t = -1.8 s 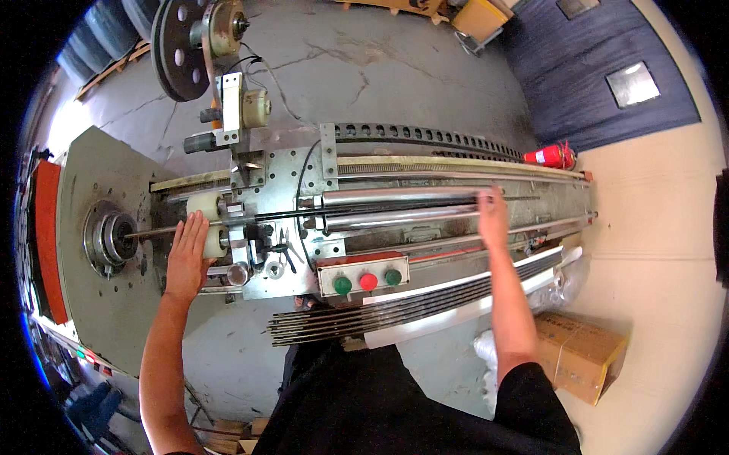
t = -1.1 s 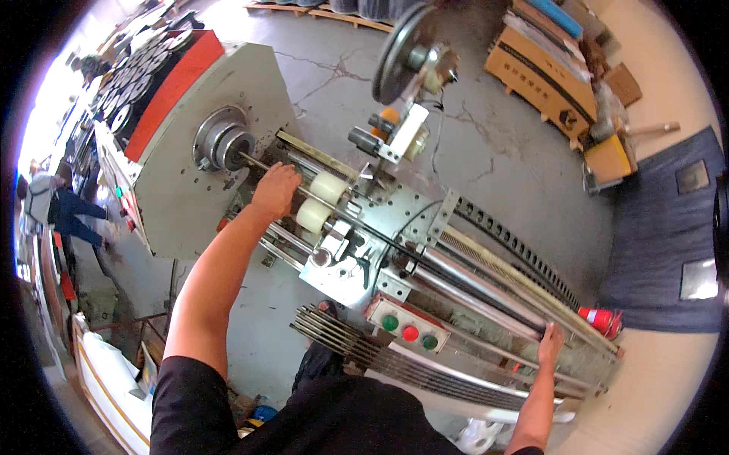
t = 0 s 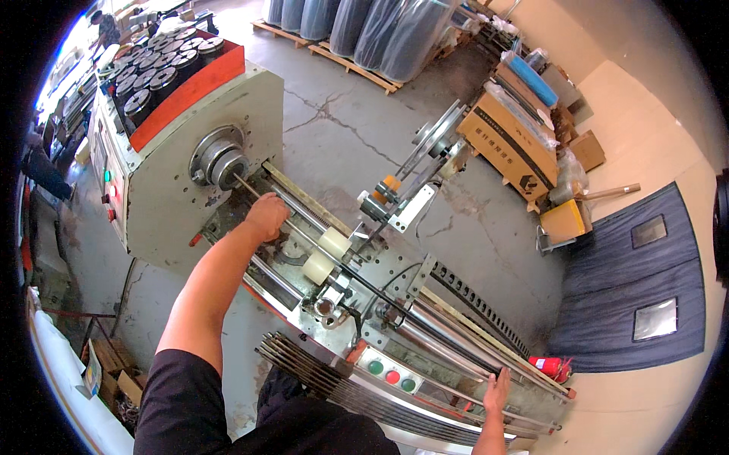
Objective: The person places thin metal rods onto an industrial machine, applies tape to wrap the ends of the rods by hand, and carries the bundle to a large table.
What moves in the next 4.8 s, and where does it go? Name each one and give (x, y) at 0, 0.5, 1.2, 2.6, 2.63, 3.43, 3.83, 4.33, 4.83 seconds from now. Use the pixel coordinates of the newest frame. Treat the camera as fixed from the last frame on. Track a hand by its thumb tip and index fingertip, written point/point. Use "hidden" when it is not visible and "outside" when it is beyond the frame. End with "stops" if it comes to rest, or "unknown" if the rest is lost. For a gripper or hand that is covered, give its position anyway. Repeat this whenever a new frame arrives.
thin dark metal rod: (359, 279) (351, 275) (338, 264) (324, 257) (323, 255) (316, 250) (312, 247) (308, 245) (304, 242)
left hand: (274, 229)/(282, 219) (278, 235)/(287, 226) (294, 251)/(306, 243) (285, 245)/(296, 232) (281, 241)/(291, 229) (295, 257)/(305, 240) (291, 255)/(306, 236) (245, 209)/(249, 198) (300, 262)/(310, 246)
right hand: (492, 376)/(504, 368) (475, 369)/(489, 359) (445, 354)/(459, 342) (389, 323)/(410, 311) (390, 323)/(410, 311) (381, 320)/(403, 310) (348, 298)/(371, 287) (369, 309)/(391, 301) (341, 291)/(363, 282)

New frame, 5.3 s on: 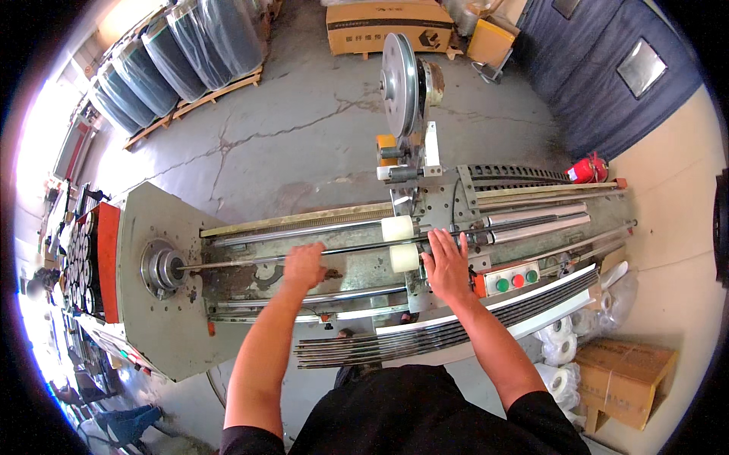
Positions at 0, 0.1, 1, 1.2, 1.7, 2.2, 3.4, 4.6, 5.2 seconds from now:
thin dark metal rod: (347, 249) (346, 249) (368, 246) (372, 244) (357, 249) (356, 250) (344, 251) (321, 256) (321, 254)
left hand: (324, 270)/(319, 252) (310, 271)/(305, 254) (363, 263)/(356, 245) (373, 264)/(367, 241) (285, 274)/(279, 257) (326, 274)/(320, 256) (259, 278)/(251, 260) (352, 271)/(352, 240) (265, 270)/(258, 257)

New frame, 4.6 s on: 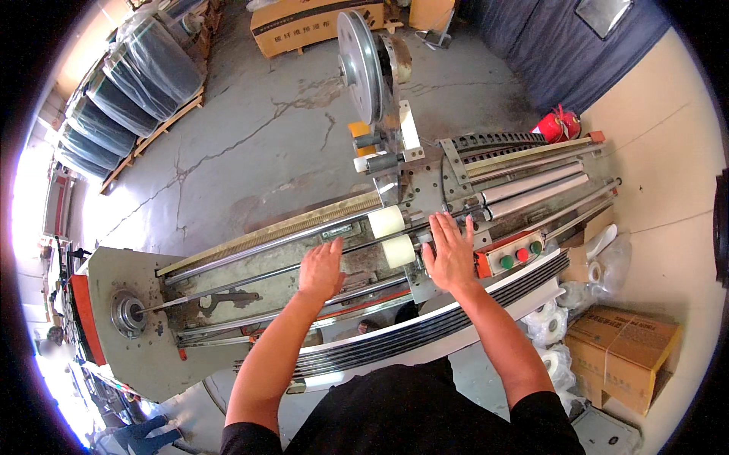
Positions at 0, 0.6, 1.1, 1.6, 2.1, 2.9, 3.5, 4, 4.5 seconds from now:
thin dark metal rod: (308, 263) (307, 261) (312, 258) (312, 260) (295, 265) (280, 272) (274, 272) (275, 270) (285, 265)
small strip of white tape: hidden hidden hidden hidden hidden (391, 187) (389, 187) (410, 241) (456, 283)
left hand: (343, 274)/(338, 240) (251, 289)/(242, 277) (329, 272)/(315, 254) (372, 262)/(363, 240) (276, 283)/(270, 273) (335, 269)/(326, 251) (381, 263)/(373, 241) (382, 261)/(374, 237) (376, 260)/(367, 236)
right hand: (426, 245)/(434, 217) (426, 244)/(434, 217) (420, 249)/(427, 220) (422, 251)/(429, 220) (424, 248)/(432, 220) (382, 205)/(391, 207) (392, 186)/(393, 195) (414, 234)/(409, 246) (456, 286)/(455, 278)

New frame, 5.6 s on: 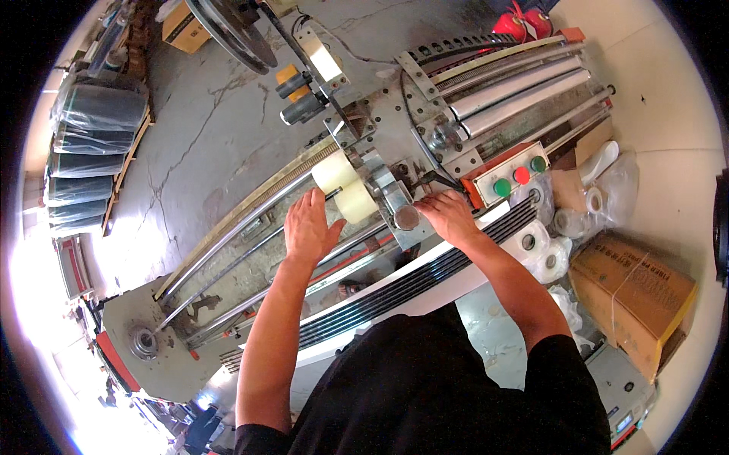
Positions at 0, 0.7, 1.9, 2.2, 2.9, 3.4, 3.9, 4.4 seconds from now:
thin dark metal rod: (248, 253) (247, 254) (240, 260) (238, 261) (231, 266) (233, 263) (233, 265) (228, 269)
small strip of white tape: hidden (432, 210) (428, 246) (383, 222) (346, 209) (348, 214) (347, 190) (335, 181)
left hand: (340, 222)/(322, 197) (341, 223)/(322, 196) (339, 190)/(317, 165) (336, 193)/(324, 178) (334, 198)/(334, 194) (339, 196)/(338, 202) (332, 197)/(328, 203) (328, 198)/(316, 199)
right hand: (427, 212)/(417, 203) (429, 215)/(433, 206) (434, 235)/(438, 230) (386, 236)/(393, 222) (347, 221)/(357, 205) (351, 229)/(360, 216) (356, 169)/(352, 180) (346, 155)/(342, 168)

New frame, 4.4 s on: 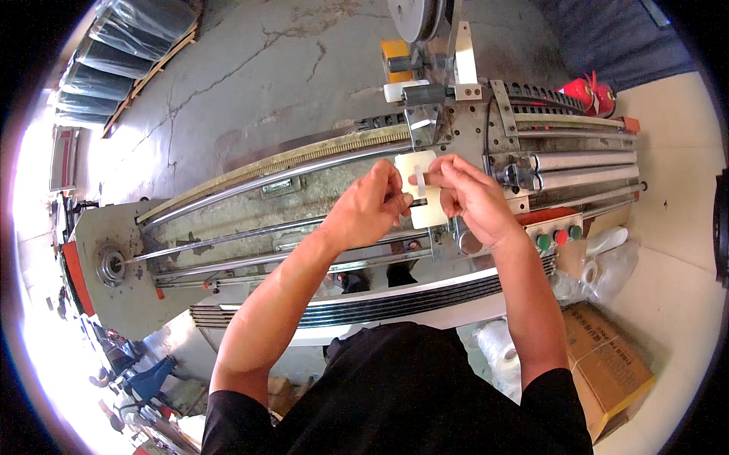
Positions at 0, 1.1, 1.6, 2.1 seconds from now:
thin dark metal rod: (262, 231) (276, 224) (281, 224) (284, 232)
small strip of white tape: (420, 182) (423, 233) (446, 284) hidden
left hand: (407, 196)/(393, 191) (419, 200)/(413, 206) (404, 201)/(397, 193) (406, 211)/(400, 198)
right hand: (447, 163)/(434, 173) (416, 209)/(410, 216) (450, 295)/(447, 282) (452, 270)/(457, 253)

